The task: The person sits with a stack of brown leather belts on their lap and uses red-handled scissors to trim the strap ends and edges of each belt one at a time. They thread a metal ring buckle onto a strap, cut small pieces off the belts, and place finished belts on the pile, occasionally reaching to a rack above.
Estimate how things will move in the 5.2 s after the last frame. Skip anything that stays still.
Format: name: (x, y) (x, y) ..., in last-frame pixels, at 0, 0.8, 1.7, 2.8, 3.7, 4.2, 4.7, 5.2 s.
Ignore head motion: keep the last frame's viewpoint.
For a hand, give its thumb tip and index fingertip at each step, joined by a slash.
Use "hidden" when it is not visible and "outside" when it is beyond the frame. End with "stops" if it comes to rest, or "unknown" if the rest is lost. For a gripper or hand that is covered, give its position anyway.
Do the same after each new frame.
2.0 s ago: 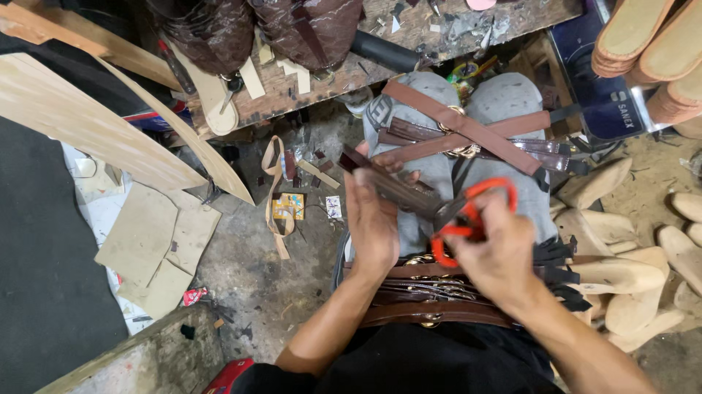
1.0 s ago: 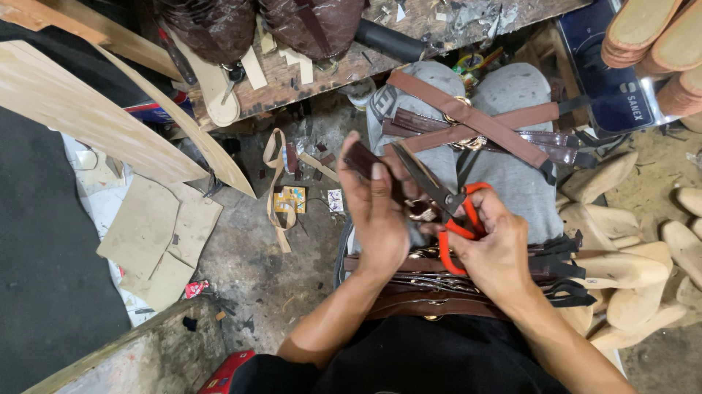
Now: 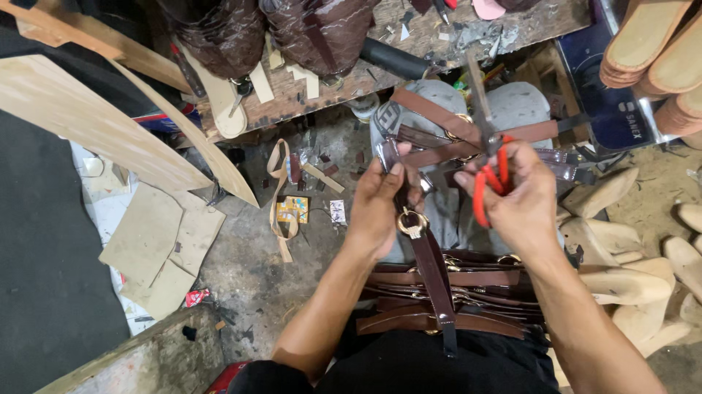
red-handled scissors: (491, 148) (699, 237) (453, 150) (417, 166) (477, 178) (458, 194) (465, 207) (464, 215)
glossy dark brown strap with gold ring buckle: (412, 224) (517, 220) (457, 190) (471, 195) (490, 195) (467, 195) (474, 193) (475, 194)
small dark brown leather piece: (448, 171) (674, 148) (415, 194) (411, 198) (428, 197) hidden hidden hidden
left hand: (400, 165)/(409, 146) (459, 165)/(482, 150) (389, 192)/(402, 181) (407, 206)/(411, 184) (417, 205)/(421, 187) (415, 208)/(420, 194) (413, 211)/(422, 198) (415, 218)/(425, 198)
right hand: (461, 180)/(485, 166) (687, 159)/(697, 164) (454, 188)/(454, 156) (426, 199)/(433, 175) (487, 210)/(506, 174) (456, 215)/(470, 191) (461, 215)/(482, 200) (457, 220)/(479, 203)

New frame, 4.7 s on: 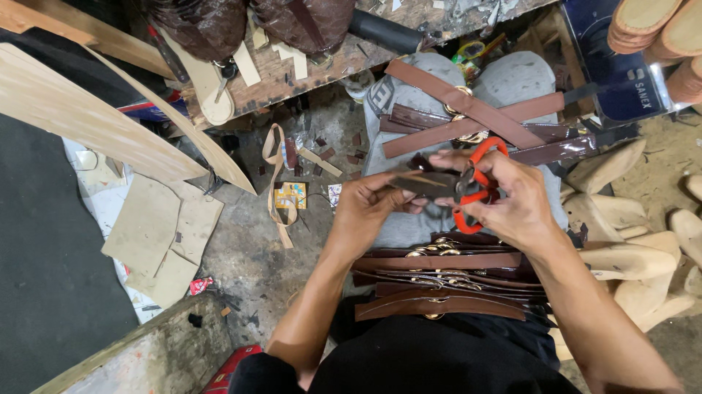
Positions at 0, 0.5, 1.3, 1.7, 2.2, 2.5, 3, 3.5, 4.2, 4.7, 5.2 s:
red-handled scissors: (462, 185) (460, 194) (448, 196) (486, 246) (419, 250) (413, 242) (413, 243) (416, 230) (464, 172) (553, 84) (543, 80)
glossy dark brown strap with gold ring buckle: (472, 171) (472, 171) (470, 168) (474, 170) (473, 175) (474, 176) (471, 179) (469, 177) (483, 178) (506, 130) hidden
small dark brown leather piece: hidden hidden hidden hidden hidden hidden hidden hidden (367, 190) (372, 191) (392, 192)
left hand: (408, 192)/(418, 177) (411, 199)/(421, 178) (413, 206)/(416, 183) (401, 192)/(402, 180) (396, 197)/(399, 185) (397, 199)/(399, 188) (394, 199)/(397, 190) (394, 199)/(396, 190) (356, 197)/(356, 187) (361, 199)/(361, 188) (387, 195)/(388, 187)
right hand: (458, 194)/(480, 177) (453, 199)/(476, 180) (445, 200)/(466, 183) (456, 277)/(456, 283) (406, 280)/(395, 282) (402, 268)/(389, 270) (402, 265)/(399, 281) (402, 251)/(408, 270) (512, 189)/(503, 159) (536, 140)/(545, 100) unknown

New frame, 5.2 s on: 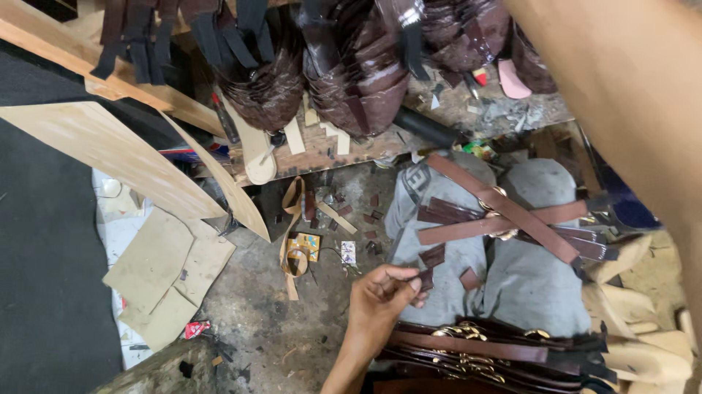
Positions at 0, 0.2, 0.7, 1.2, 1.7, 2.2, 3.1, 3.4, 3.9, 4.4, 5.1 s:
red-handled scissors: (578, 214) (575, 212) (566, 209) (526, 280) (507, 287) (516, 202) (490, 223) (502, 261) (503, 272) (584, 293) (618, 303)
brown strap pair with gold ring buckles: (499, 208) (499, 208) (499, 208) (499, 208) (499, 208) (499, 219) (501, 239) (507, 241) stops
small dark brown leather piece: (422, 280) (418, 277) (432, 265) (466, 294) (466, 302) (450, 288) (444, 294) (465, 287) (465, 290) (518, 283) (542, 297)
left hand: (417, 283)/(418, 274) (410, 280)/(412, 271) (419, 275)/(420, 262) (449, 296)/(451, 284) (456, 310)/(459, 298) (442, 295)/(442, 282) (437, 297)/(437, 286) (451, 294)/(452, 279) (453, 299)/(453, 283) (455, 303)/(456, 275) (464, 310)/(470, 295)

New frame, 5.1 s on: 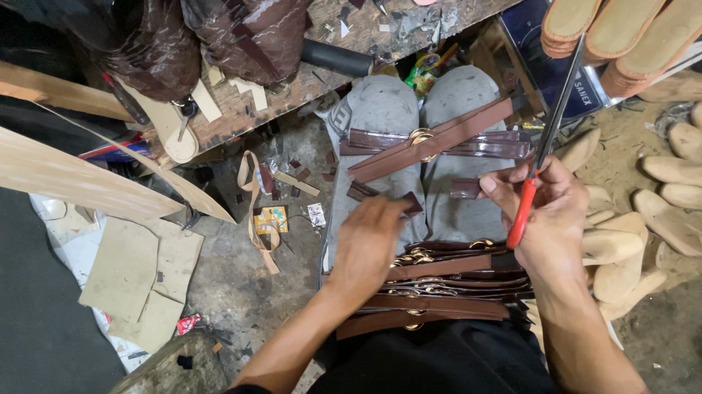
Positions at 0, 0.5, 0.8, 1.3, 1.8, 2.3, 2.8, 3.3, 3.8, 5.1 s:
red-handled scissors: (533, 173) (557, 177) (549, 174) (515, 178) (448, 169) (455, 175) (460, 173) (509, 199) (503, 206) (376, 177)
brown strap pair with gold ring buckles: (426, 142) (426, 142) (426, 142) (426, 150) (422, 175) (428, 168) (427, 170) (427, 167) stops
small dark brown leather piece: (466, 188) (487, 190) (480, 187) (480, 193) hidden hidden hidden (481, 196) (485, 192) hidden
left hand: (400, 223)/(402, 206) (375, 218)/(382, 201) (314, 199)/(311, 182) (368, 190)/(368, 176) (343, 201)/(346, 175) (365, 185)/(360, 167) (365, 181)/(358, 167) (364, 181)/(356, 165) (343, 177)/(351, 163) (350, 178)/(356, 174)
right hand: (488, 180)/(513, 175) (509, 183)/(534, 179) (504, 181)/(529, 178) (503, 189)/(527, 187) (478, 179)/(469, 148) (481, 178)/(469, 153) (479, 179)/(472, 151) (504, 211)/(520, 199) (489, 211)/(497, 196) (395, 190)/(396, 180)

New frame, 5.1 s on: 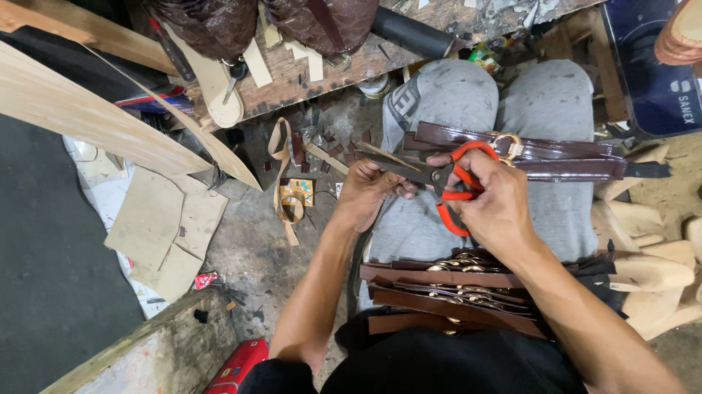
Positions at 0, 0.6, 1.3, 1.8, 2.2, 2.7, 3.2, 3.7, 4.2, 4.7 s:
red-handled scissors: (438, 177) (428, 181) (476, 293) (440, 267) (439, 262) (442, 247) (538, 193) (513, 199) outside hidden
brown strap pair with gold ring buckles: (494, 171) (495, 169) (501, 180) (506, 196) (505, 193) (507, 192) (509, 194) (495, 205) outside hidden
left hand: (402, 171)/(409, 168) (400, 180)/(411, 161) (421, 194)/(420, 182) (427, 220)/(422, 208) (425, 216)/(422, 207) (428, 217)/(427, 207) (364, 193)/(361, 184) (358, 200)/(355, 191) (443, 204)/(439, 197) (437, 198)/(434, 193)
right hand: (455, 194)/(460, 185) (444, 197)/(434, 162) (475, 305)/(451, 332) (440, 274)/(412, 298) (453, 275)/(420, 311) (447, 258)/(428, 296) (532, 211)/(552, 189) (540, 218)/(539, 187) outside unknown

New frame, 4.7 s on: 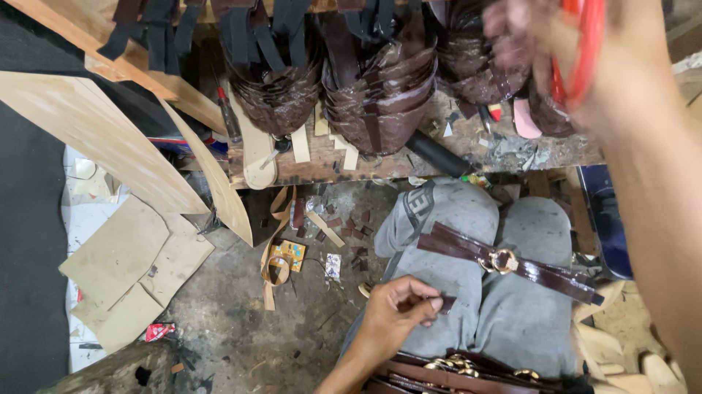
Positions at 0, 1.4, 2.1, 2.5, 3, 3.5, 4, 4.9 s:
red-handled scissors: hidden (506, 323) (540, 318) (580, 302) (564, 274) (532, 259) (461, 240) (511, 283)
glossy dark brown strap with gold ring buckle: (502, 260) (502, 260) (502, 260) (498, 275) (503, 276) (494, 275) (487, 272) (490, 270)
small dark brown leather piece: (443, 303) (449, 321) (479, 310) (518, 286) (510, 278) (487, 272) (434, 261) (429, 259)
left hand: (439, 305)/(436, 299) (434, 318)/(436, 304) (372, 291)/(371, 279) (410, 254)/(413, 236) (438, 255)/(442, 244) (427, 256)/(430, 244) (412, 255)/(420, 245) (413, 257)/(419, 245)

